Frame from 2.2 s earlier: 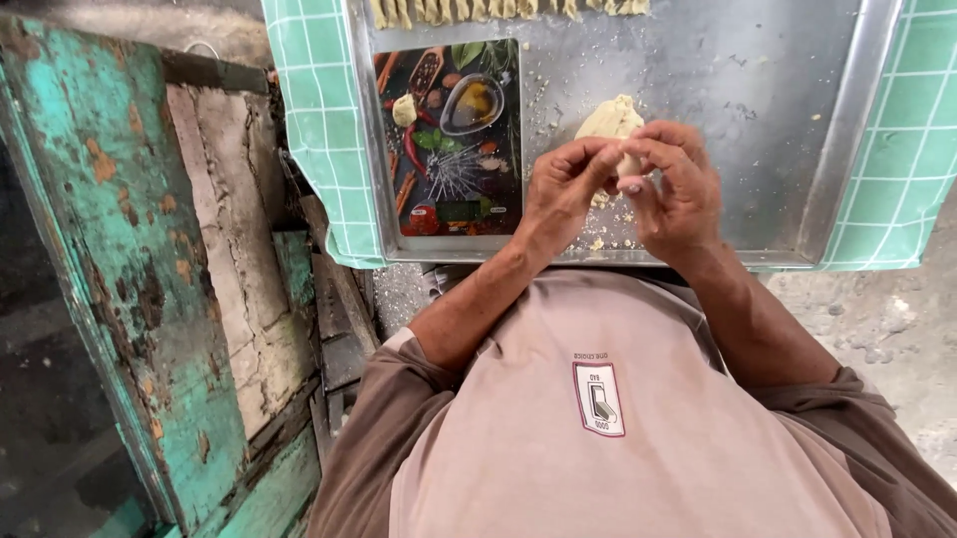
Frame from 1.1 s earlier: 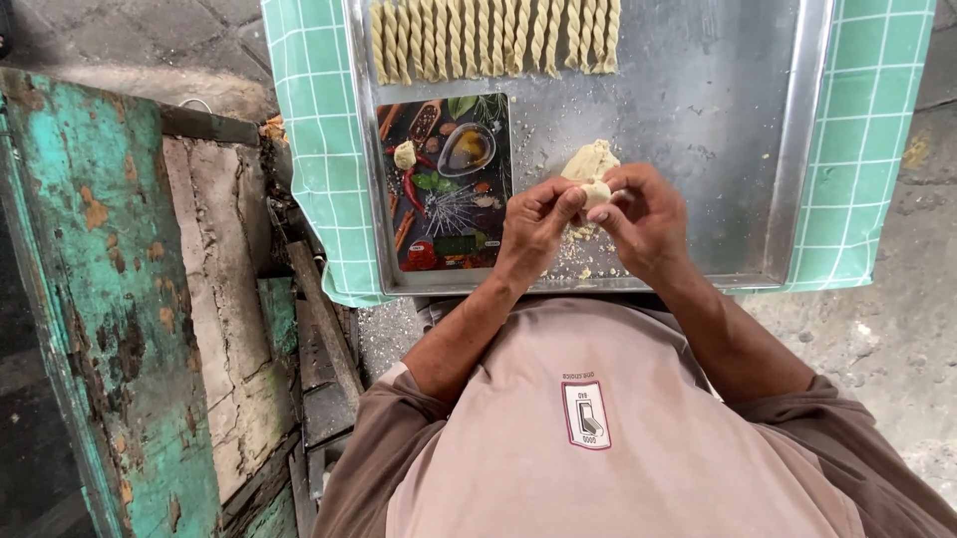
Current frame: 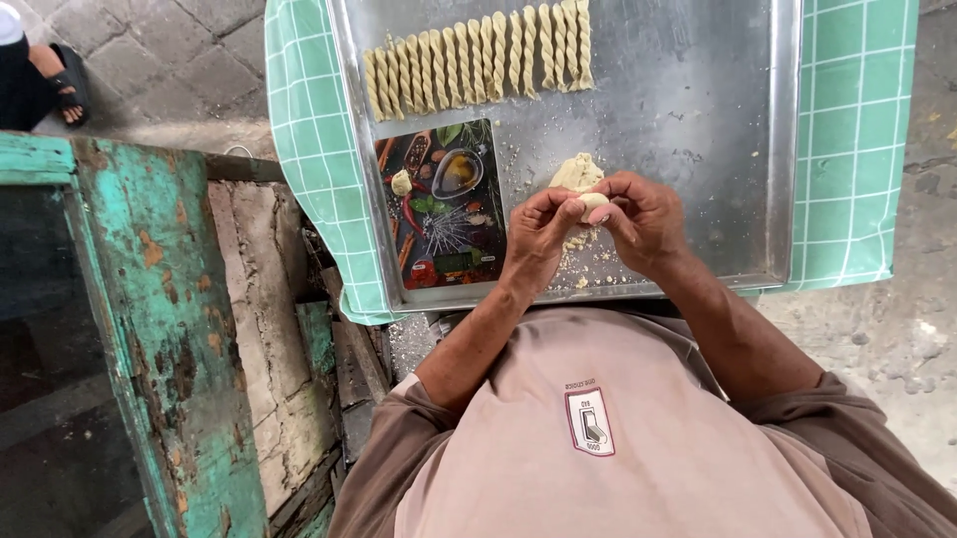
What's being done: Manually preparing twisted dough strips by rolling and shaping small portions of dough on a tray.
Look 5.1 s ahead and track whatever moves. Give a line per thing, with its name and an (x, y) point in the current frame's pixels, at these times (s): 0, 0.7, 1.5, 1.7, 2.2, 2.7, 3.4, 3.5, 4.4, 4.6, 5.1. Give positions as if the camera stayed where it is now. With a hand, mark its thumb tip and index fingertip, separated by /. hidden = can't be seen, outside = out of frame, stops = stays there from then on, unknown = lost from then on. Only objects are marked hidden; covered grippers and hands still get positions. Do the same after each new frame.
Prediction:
small piece of pale dough: (592, 203) (571, 196) (551, 208) (556, 209) (572, 191) (582, 191) (561, 195) (564, 198) (591, 210) (586, 195) (575, 193)
left hand: (583, 200)/(587, 197) (545, 199)/(562, 192) (537, 205)/(550, 196) (543, 201)/(559, 203) (568, 199)/(563, 178) (571, 200)/(564, 183) (550, 193)/(549, 177) (552, 196)/(550, 171) (573, 204)/(585, 212) (568, 198)/(579, 190) (563, 193)/(571, 182)
right hand: (583, 210)/(590, 195) (557, 209)/(567, 181) (553, 206)/(557, 206) (559, 208)/(564, 203) (586, 189)/(584, 186) (585, 192)/(598, 151) (563, 202)/(565, 173) (572, 197)/(579, 163) (585, 224)/(594, 198) (592, 193)/(599, 199) (579, 192)/(577, 190)

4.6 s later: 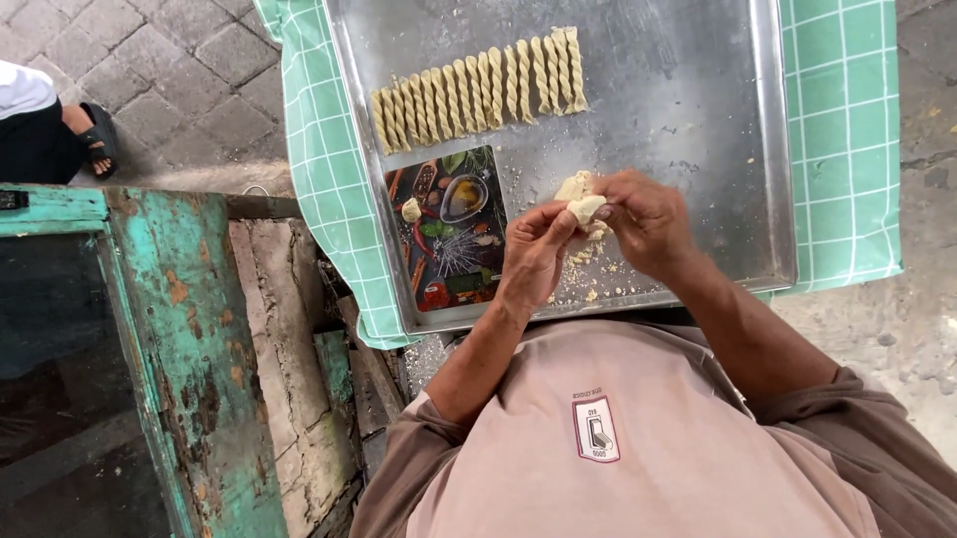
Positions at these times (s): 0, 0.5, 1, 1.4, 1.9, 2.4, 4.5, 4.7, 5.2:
left hand: (569, 213)/(579, 206) (564, 209)/(571, 198) (558, 217)/(562, 203) (567, 213)/(572, 196) (597, 214)/(604, 202) (499, 183)/(505, 189) (370, 159)/(360, 148) stops
right hand: (591, 207)/(600, 212) (579, 207)/(577, 205) (574, 208)/(586, 181) (585, 207)/(592, 198) (610, 205)/(609, 203) (653, 163)/(644, 157) (613, 27)/outside (618, 133)/(640, 63) (621, 94)/(632, 39)

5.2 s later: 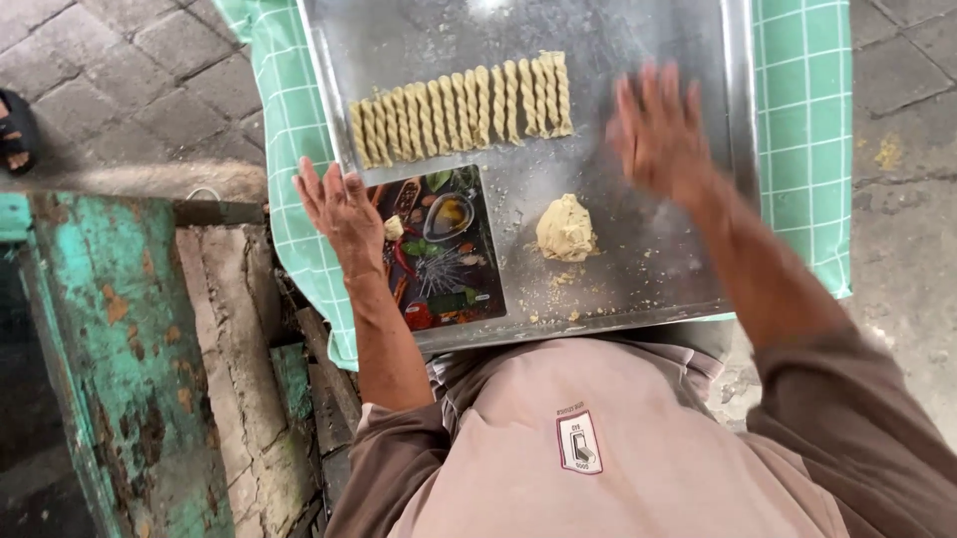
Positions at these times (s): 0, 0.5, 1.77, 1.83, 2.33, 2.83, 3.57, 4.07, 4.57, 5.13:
right hand: (610, 122)/(620, 69) (593, 86)/(620, 15) (598, 144)/(624, 72) (610, 173)/(629, 119) (584, 95)/(593, 36) (588, 136)/(605, 79) unknown

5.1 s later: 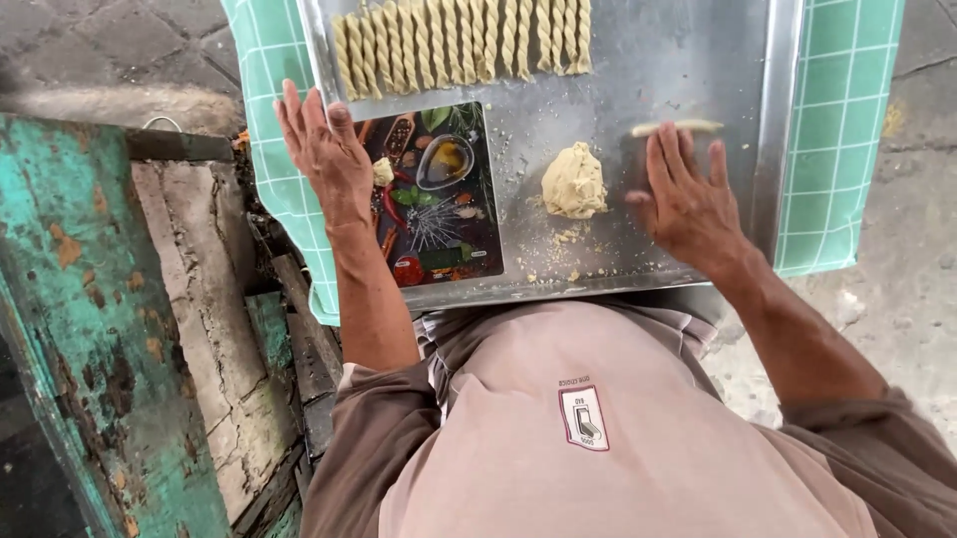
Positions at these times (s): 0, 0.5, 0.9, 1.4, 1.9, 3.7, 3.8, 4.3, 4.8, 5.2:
small piece of pale dough: (677, 127) (665, 1) (689, 112) (665, 71) (663, 97) (662, 28) (665, 27) (670, 101) outside (649, 96)
right hand: (628, 194)/(653, 134) outside (643, 164)/(664, 104) (611, 10)/(642, 20) (649, 103)/(649, 92) (643, 35)/outside (654, 48)/(673, 13) (672, 92)/(675, 47) outside/(664, 9) (663, 92)/(652, 82)

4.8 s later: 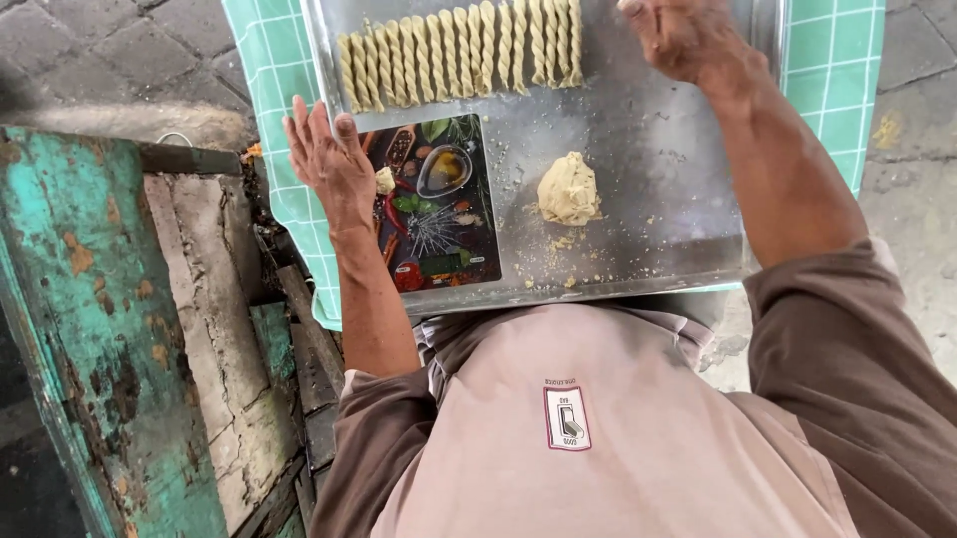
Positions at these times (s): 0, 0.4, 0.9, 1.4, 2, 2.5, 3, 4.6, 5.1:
small piece of pale dough: (652, 7) (639, 103) (644, 103) (649, 103) (660, 151) (668, 189) (663, 155) hidden (675, 105)
right hand: (622, 2)/(650, 21) (652, 99)/(641, 90) unknown

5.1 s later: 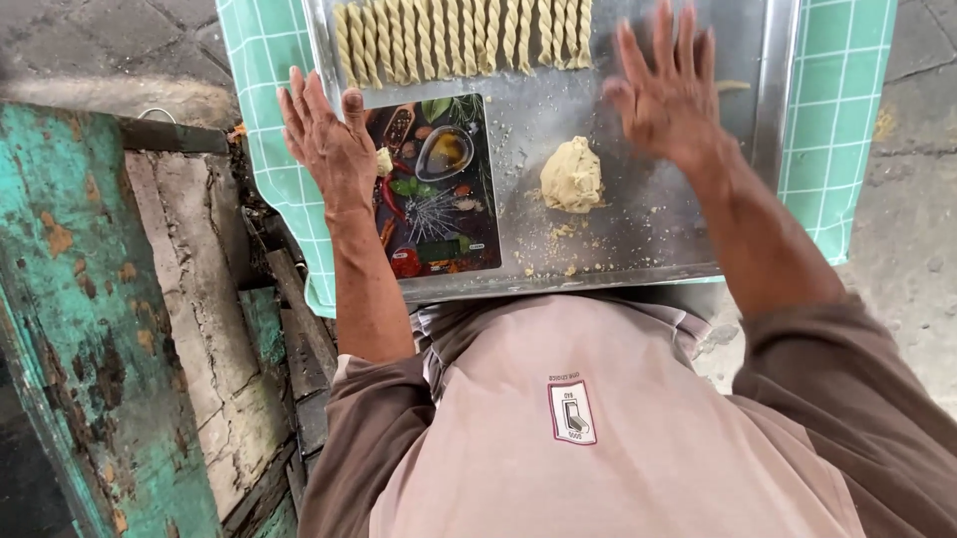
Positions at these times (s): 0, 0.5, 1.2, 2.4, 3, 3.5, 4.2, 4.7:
small piece of pale dough: (688, 88) hidden hidden (650, 125) (667, 123) (656, 78) (661, 90) (655, 77)
left hand: (358, 102)/(313, 71) (358, 96)/(313, 69) (351, 102)/(315, 72) (353, 103)/(318, 72) (353, 101)/(316, 69) (351, 104)/(321, 69) (619, 123)/(609, 97) (609, 123)/(621, 71)

